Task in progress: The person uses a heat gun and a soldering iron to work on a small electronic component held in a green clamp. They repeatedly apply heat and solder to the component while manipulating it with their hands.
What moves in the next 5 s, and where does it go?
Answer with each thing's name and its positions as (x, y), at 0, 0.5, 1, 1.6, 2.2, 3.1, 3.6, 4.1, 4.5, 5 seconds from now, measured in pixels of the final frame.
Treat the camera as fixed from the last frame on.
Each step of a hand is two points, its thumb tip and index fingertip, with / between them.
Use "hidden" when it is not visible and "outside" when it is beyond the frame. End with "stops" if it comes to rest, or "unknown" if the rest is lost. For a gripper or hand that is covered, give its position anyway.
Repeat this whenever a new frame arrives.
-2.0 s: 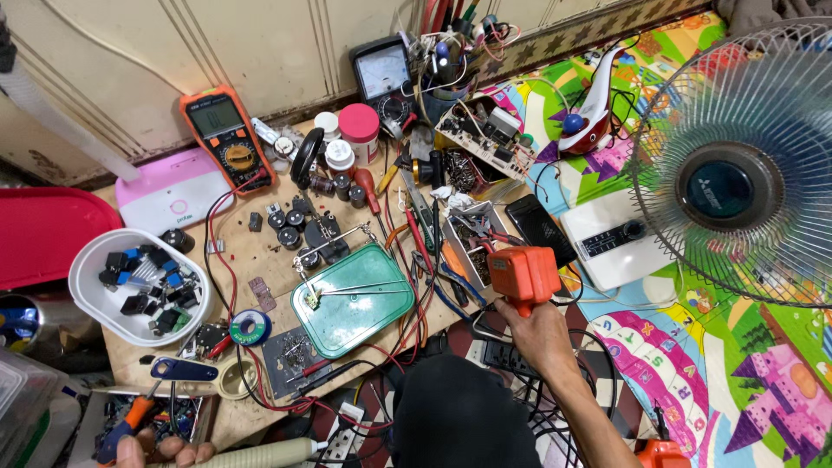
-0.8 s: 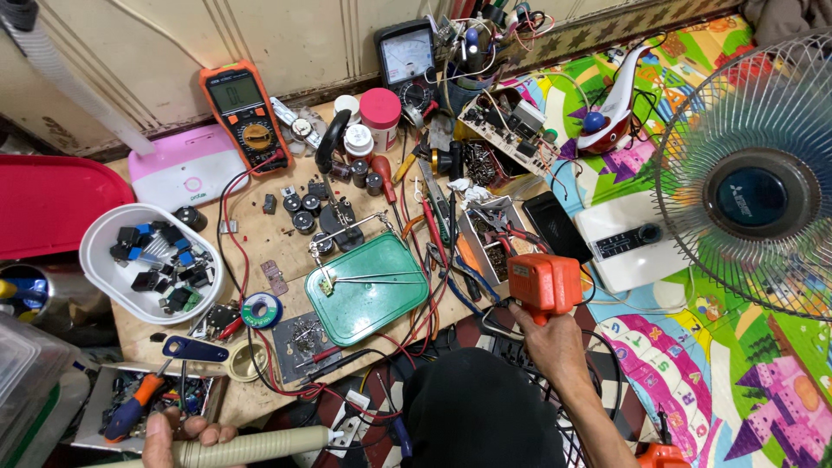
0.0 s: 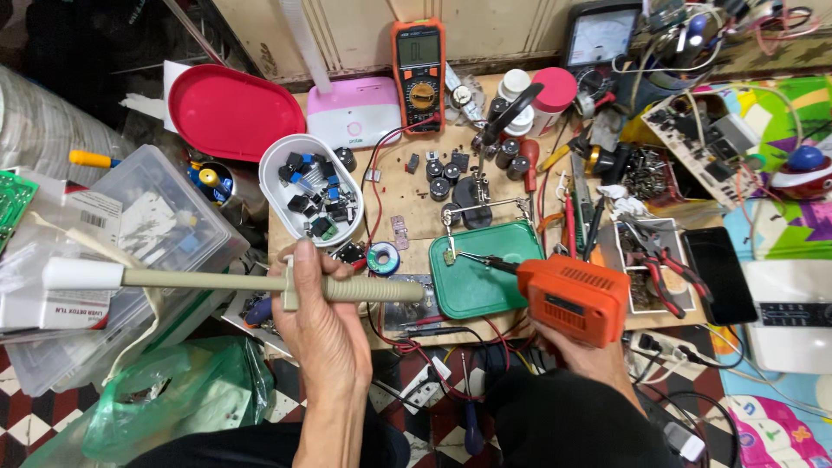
orange soldering gun: (572, 299) (539, 289) (553, 296) (558, 302) (558, 311) (553, 306) stops
beige desoldering pump with white cap: (266, 283) (284, 252) (397, 255) (431, 261) stops
left hand: (303, 250)/(299, 257) (288, 233)/(319, 225) (430, 255)/(426, 247) (459, 267)/(451, 247) (459, 265)/(448, 250) stops
right hand: (538, 320)/(555, 267) (506, 304)/(516, 271) (511, 305)/(522, 275) (510, 314)/(527, 280) (515, 325)/(529, 298) (512, 319)/(525, 292) (510, 314)/(522, 288) (509, 311)/(523, 286) (507, 307)/(521, 282) (502, 300)/(517, 277)

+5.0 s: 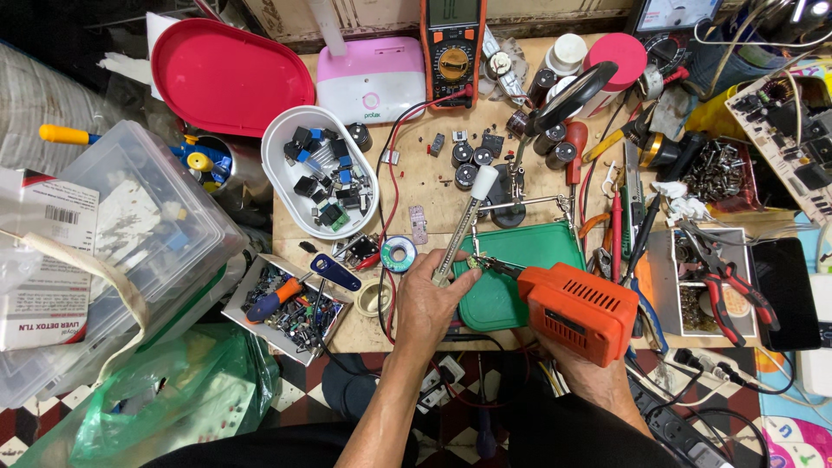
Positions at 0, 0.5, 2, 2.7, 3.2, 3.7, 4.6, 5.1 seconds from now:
orange soldering gun: (578, 311) (575, 307) (574, 316) (576, 313) (576, 318) (576, 324) (677, 384) (773, 330)
beige desoldering pump with white cap: (443, 270) (375, 256) (328, 195) (326, 196) (329, 195) (354, 191) (258, 321) outside
left hand: (481, 272)/(466, 257) (406, 241)/(410, 247) (337, 164)/(364, 171) (335, 164)/(364, 174) (346, 164)/(370, 175) (388, 152)/(397, 174) (340, 309)/(286, 261) outside/(141, 350)
right hand: (523, 303)/(541, 279) (518, 295)/(537, 273) (503, 267)/(524, 251) (535, 318)/(548, 284) (575, 314)/(579, 305) (614, 347)/(615, 343) (623, 398)/(660, 349) (729, 338)/(704, 363)

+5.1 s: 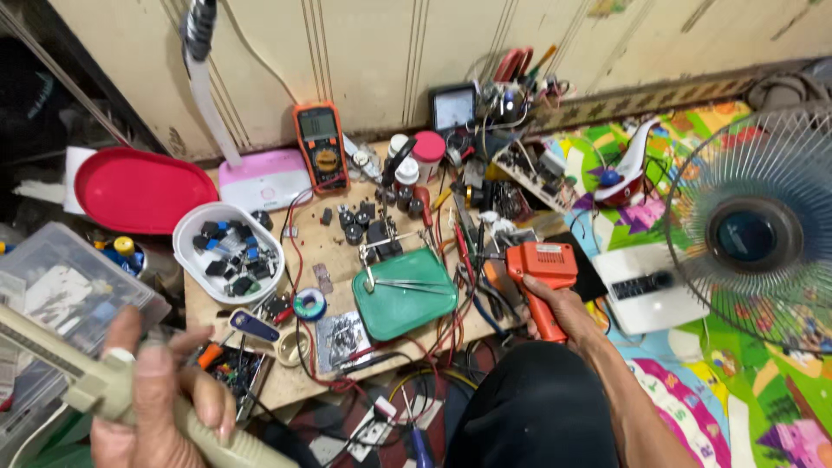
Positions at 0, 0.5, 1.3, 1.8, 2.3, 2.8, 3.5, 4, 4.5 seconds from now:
orange soldering gun: (542, 266) (517, 302) (427, 310) (395, 324) (401, 327) (470, 295) (527, 246) (531, 261) (531, 261)
beige desoldering pump with white cap: (94, 374) (398, 347) (394, 349) (346, 370) (350, 368) (428, 323) (406, 332) (444, 356) (384, 407)
red and black handled pliers: (529, 262) (529, 262) (529, 262) (528, 263) (487, 278) hidden hidden hidden hidden
left hand: (154, 353)/(132, 311) (432, 339)/(425, 356) (435, 339)/(419, 358) (393, 353)/(372, 378) (396, 357)/(376, 374) (469, 317)/(454, 332) (434, 338)/(418, 343) (427, 388)/(434, 327) (346, 416)/(364, 389)
right hand: (524, 278)/(524, 304) (500, 322)/(496, 354) (440, 361)/(466, 363) (527, 278)/(541, 259) (485, 296)/(495, 295) (471, 356)/(457, 322) (539, 277)/(529, 269) (685, 198)/(570, 209) (455, 310)/(387, 353)

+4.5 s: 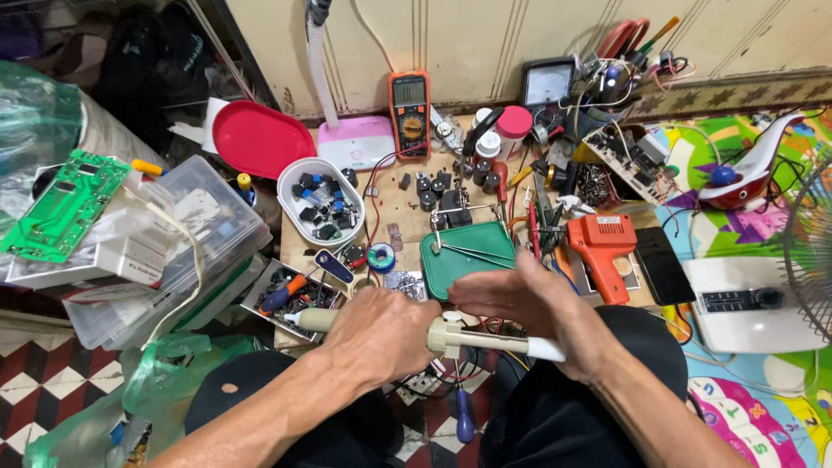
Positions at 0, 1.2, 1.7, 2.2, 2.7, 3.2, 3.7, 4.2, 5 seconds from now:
orange soldering gun: (602, 239) (602, 239) (608, 231) (768, 182) (521, 268) (512, 271) (523, 275) (527, 277) (517, 274)
beige desoldering pump with white cap: (442, 335) (476, 199) (277, 156) (322, 126) (313, 177) (328, 175) (401, 221) (426, 240) (427, 238)
left hand: (407, 340)/(425, 323) (516, 231)/(468, 190) (282, 179)/(309, 118) (332, 108)/(335, 91) (323, 160)/(344, 169) (333, 165)/(359, 168) (425, 218)/(422, 215) (449, 256)/(436, 234) (448, 254)/(436, 225)
right hand: (523, 250)/(452, 288) (677, 252)/(665, 262) (599, 256)/(624, 269) (733, 232)/(764, 240) (482, 287)/(509, 243) (480, 275)/(495, 249) (483, 278)/(496, 262) (487, 279)/(498, 264) (480, 274)/(486, 258)

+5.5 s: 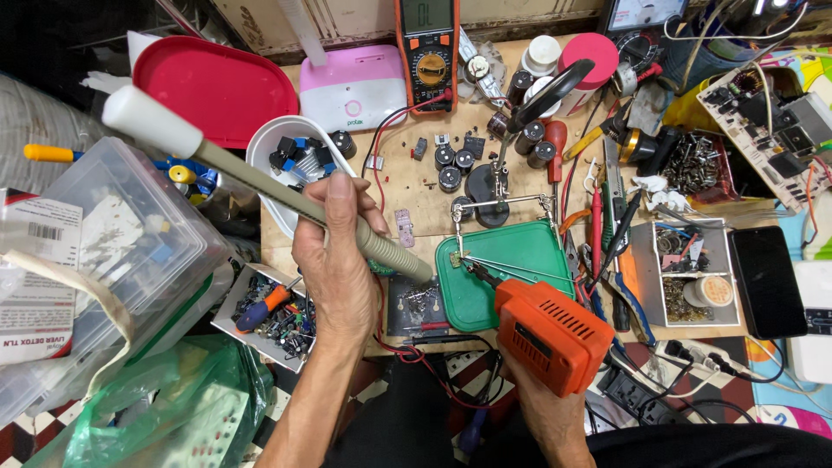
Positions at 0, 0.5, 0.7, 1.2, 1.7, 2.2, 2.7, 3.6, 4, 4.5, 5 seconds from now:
orange soldering gun: (553, 333) (544, 328) (544, 328) (542, 326) (542, 320) (543, 321) (544, 320) (537, 331) (550, 321) (536, 348) (554, 349)
beige desoldering pump with white cap: (306, 207) (323, 226) (332, 230) (350, 229) (312, 203) (322, 201) (322, 203) (320, 210) (316, 208) (310, 217) (303, 219)
left hand: (336, 182)/(360, 191) (344, 205)/(376, 210) (364, 207)/(385, 211) (389, 217)/(400, 207) (333, 167)/(350, 184) (348, 166)/(365, 184) (350, 168)/(367, 190) (353, 174)/(368, 197) (348, 173)/(365, 195) (340, 181)/(355, 202) (333, 181)/(346, 200)
right hand: (503, 334)/(520, 295) (496, 324)/(508, 293) (497, 318)/(500, 297) (492, 330)/(513, 293) (495, 329)/(520, 282) (494, 326)/(515, 284) (492, 328)/(521, 282) (491, 336)/(496, 296) (498, 331)/(510, 318) (510, 346)/(514, 329) (535, 321)/(535, 329)

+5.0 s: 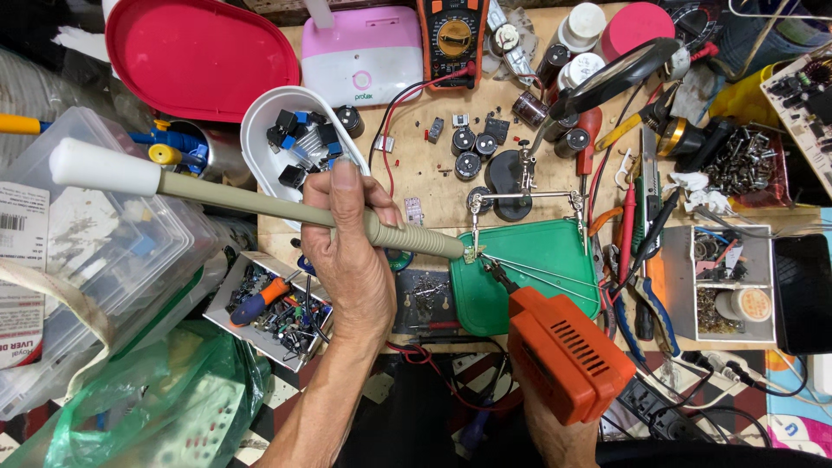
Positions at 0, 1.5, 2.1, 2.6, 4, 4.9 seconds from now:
orange soldering gun: (569, 354) outside (800, 390) (788, 382) (584, 357) (578, 352)
beige desoldering pump with white cap: (306, 214) (320, 240) (379, 273) (379, 277) (329, 214) (329, 213)
left hand: (342, 172)/(356, 193) (359, 197)/(356, 216) (433, 249)/(422, 253) (431, 253)/(419, 256) (388, 181)/(391, 195) (389, 179)/(393, 196)
right hand: (551, 322)/(549, 331) (822, 429)/(808, 429) (736, 390)/(720, 412) (729, 386)/(720, 404) (528, 357)/(561, 313) (523, 348)/(548, 309)

